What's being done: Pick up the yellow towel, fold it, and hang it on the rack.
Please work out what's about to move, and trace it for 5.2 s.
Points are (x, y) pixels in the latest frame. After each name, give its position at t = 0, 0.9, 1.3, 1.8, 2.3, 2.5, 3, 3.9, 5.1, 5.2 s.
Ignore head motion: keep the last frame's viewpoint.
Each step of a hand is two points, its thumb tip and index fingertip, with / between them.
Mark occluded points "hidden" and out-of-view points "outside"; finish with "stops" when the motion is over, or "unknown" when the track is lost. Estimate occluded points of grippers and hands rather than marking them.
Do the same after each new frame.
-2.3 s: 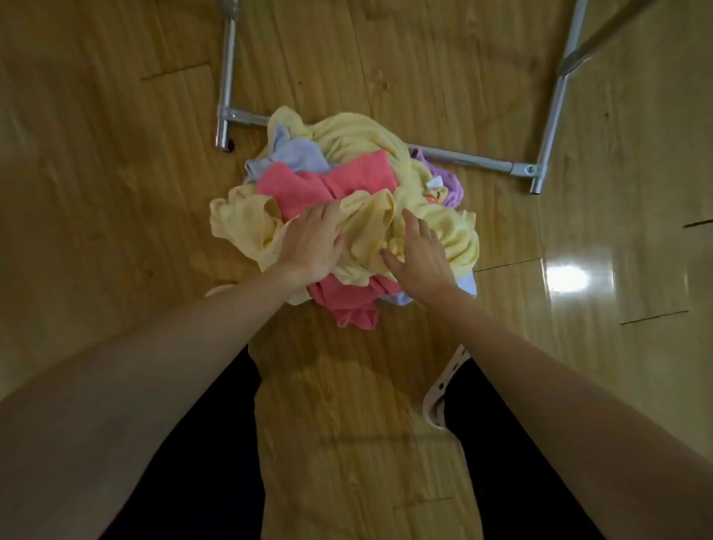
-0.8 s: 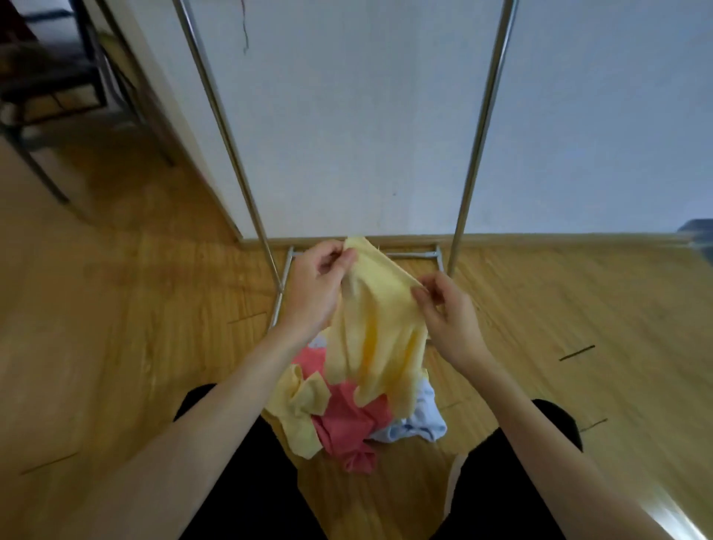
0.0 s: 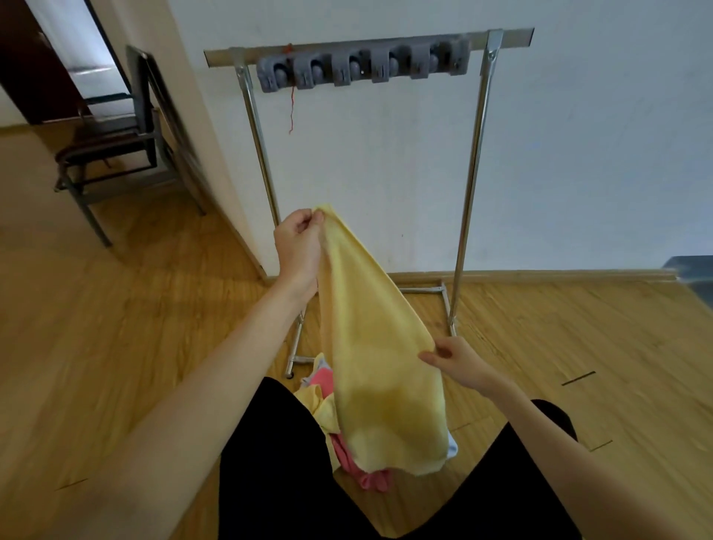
yellow towel: (379, 356) (350, 286) (371, 288) (370, 292) (368, 300) (357, 304) (345, 302) (347, 305) (378, 299) (380, 305)
left hand: (318, 216)/(327, 225) (332, 204)/(347, 194) (357, 218)/(369, 225) (368, 264)/(373, 249) (338, 248)/(330, 272) (330, 234)/(330, 256) (319, 230)/(326, 251) (314, 216)/(328, 227) (346, 235)/(381, 220) (350, 252)/(400, 235)
right hand: (417, 356)/(436, 368) (393, 242)/(386, 245) (391, 180)/(378, 177) (394, 182)/(383, 177) (429, 212)/(422, 205) (423, 255)/(428, 238) (409, 275)/(402, 263) (372, 291)/(377, 295) (429, 210)/(430, 192) (428, 213)/(429, 192)

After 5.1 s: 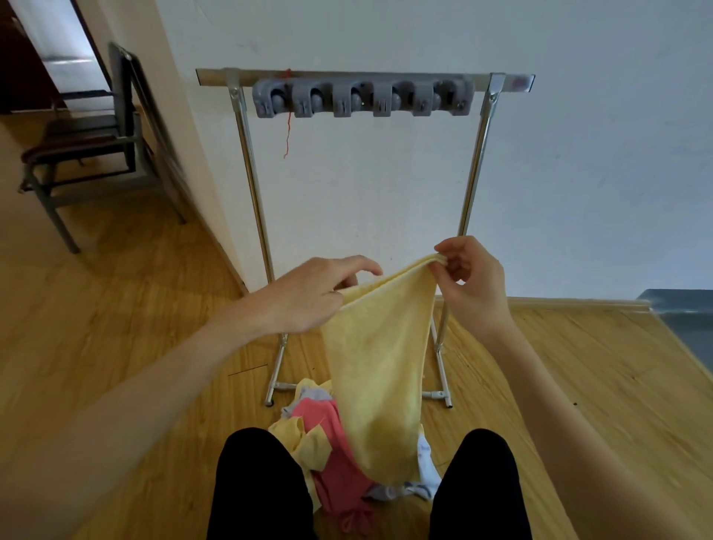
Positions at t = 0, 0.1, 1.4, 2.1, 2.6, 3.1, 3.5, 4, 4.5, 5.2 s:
yellow towel: (380, 362) (382, 368) (385, 366) (383, 365) (387, 336) (380, 322) (379, 334) (346, 325) (371, 315) (444, 193)
left hand: (348, 291)/(386, 277) (352, 311)/(407, 296) (389, 293)/(385, 295) (407, 266)/(392, 268) (384, 240)/(377, 204) (379, 356)/(370, 341) (357, 325)/(357, 336) (380, 291)/(376, 303) (389, 278)/(372, 289) (414, 181)/(434, 177)
right hand: (435, 265)/(437, 247) (434, 267)/(437, 246) (411, 285)/(406, 277) (411, 283)/(411, 264) (414, 235)/(411, 223) (414, 223)/(416, 211) (475, 288)/(484, 277) (410, 349)/(411, 328) (400, 295)/(398, 294) (508, 169)/(497, 156)

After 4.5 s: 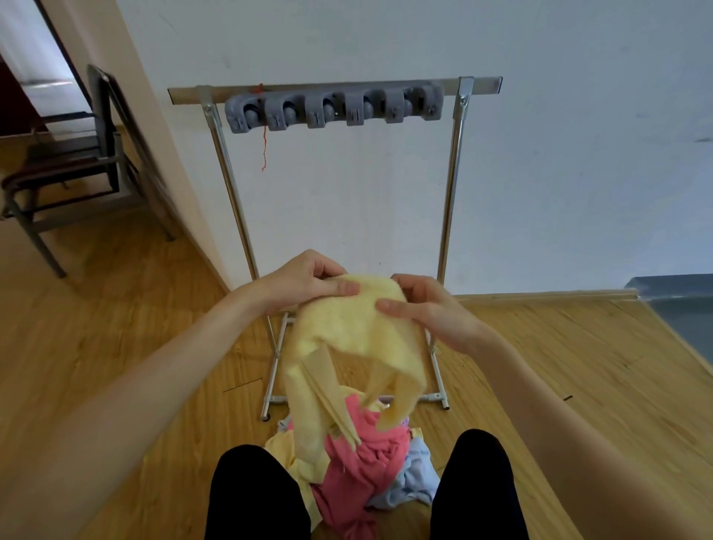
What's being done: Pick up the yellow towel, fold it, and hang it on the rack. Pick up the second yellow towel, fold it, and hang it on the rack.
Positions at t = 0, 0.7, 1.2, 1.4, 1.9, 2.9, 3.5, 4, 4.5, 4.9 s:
yellow towel: (354, 323) (439, 171) (464, 78) (473, 59) (470, 73) (439, 145) (410, 188) stops
yellow towel: (289, 468) (289, 468) (289, 468) (289, 468) (289, 468) (289, 468) (289, 468) (289, 468) (289, 468) (284, 395)
left hand: (364, 287)/(350, 298) (385, 188)/(406, 182) (396, 96)/(425, 79) (401, 87)/(429, 66) (417, 101)/(430, 83) (422, 182)/(427, 183) (355, 282)/(366, 263) (312, 415)/(317, 390) (292, 461)/(294, 458) (305, 453)/(303, 450)
right hand: (377, 302)/(376, 302) (477, 171)/(464, 159) (512, 90)/(484, 92) (522, 77)/(498, 69) (486, 121)/(476, 104) (445, 198)/(436, 174) (428, 283)/(416, 258) (394, 408)/(383, 377) (349, 463)/(336, 443) (336, 453)/(321, 436)

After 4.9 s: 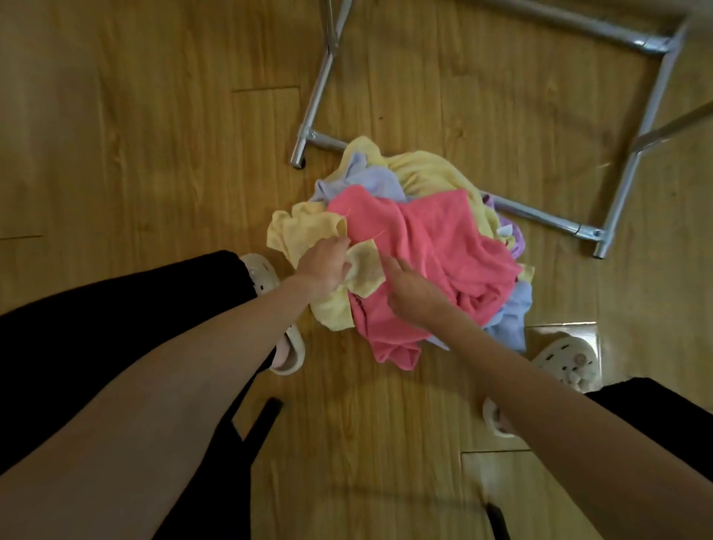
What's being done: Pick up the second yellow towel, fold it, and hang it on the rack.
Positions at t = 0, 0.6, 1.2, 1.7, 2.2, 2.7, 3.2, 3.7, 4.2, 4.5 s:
yellow towel: (317, 254) (326, 270) (473, 494) hidden hidden hidden hidden hidden hidden hidden
left hand: (350, 263)/(347, 255) (387, 296)/(365, 311) unknown
right hand: (401, 287)/(382, 248) (400, 307)/(396, 261) outside unknown

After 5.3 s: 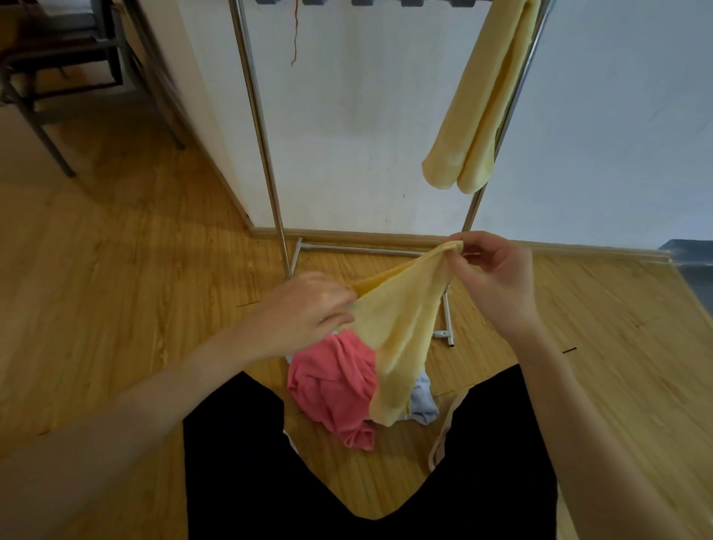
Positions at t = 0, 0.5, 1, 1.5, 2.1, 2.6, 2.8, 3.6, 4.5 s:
yellow towel: (399, 328) (391, 322) (389, 332) (386, 342) (391, 334) (393, 329) (391, 329) (396, 296) (373, 291)
left hand: (360, 314)/(353, 309) (347, 257)/(348, 235) (350, 280)/(350, 280) (335, 318)/(378, 330) (370, 294)/(384, 312) (417, 260)/(407, 259) (421, 253)/(411, 253) (388, 298)/(378, 247) (401, 256)/(391, 263)
right hand: (449, 252)/(442, 244) (449, 264)/(444, 252) (455, 254)/(447, 246) (436, 250)/(431, 242) (436, 246)/(436, 236) (430, 259)/(429, 243) (428, 260)/(427, 244) (426, 223)/(431, 204) (439, 327)/(451, 312)

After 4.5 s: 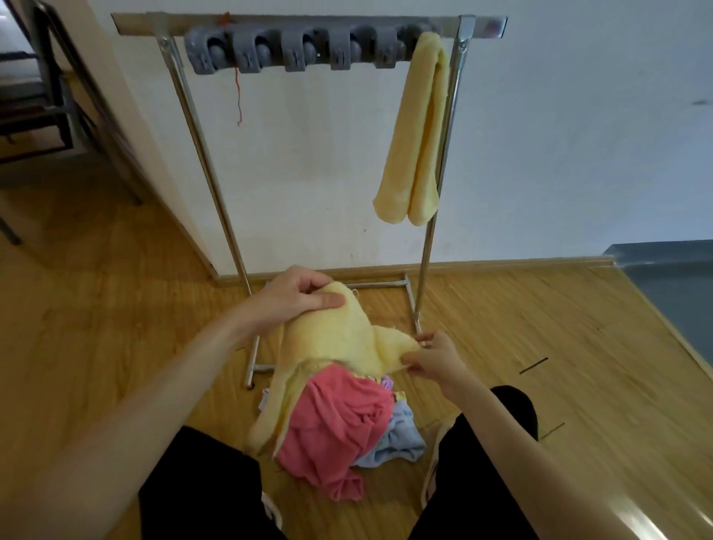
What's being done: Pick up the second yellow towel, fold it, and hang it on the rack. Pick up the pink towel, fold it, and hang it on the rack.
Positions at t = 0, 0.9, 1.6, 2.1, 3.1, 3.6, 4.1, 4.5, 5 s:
yellow towel: (332, 334) (382, 288) (420, 144) outside (430, 49) (426, 51) (400, 120) (400, 120) hidden
left hand: (350, 299)/(343, 306) (360, 283)/(351, 292) (388, 137)/(404, 128) outside (399, 104)/(424, 57) (383, 145)/(380, 146) (362, 240)/(361, 215) (306, 367)/(301, 352) (318, 402)/(325, 386)
right hand: (403, 360)/(414, 344) (430, 258)/(427, 256) (487, 138)/(450, 144) outside (458, 108)/(451, 94) (448, 144)/(464, 93) (426, 237)/(422, 211) (362, 370)/(359, 356) (369, 438)/(365, 416)

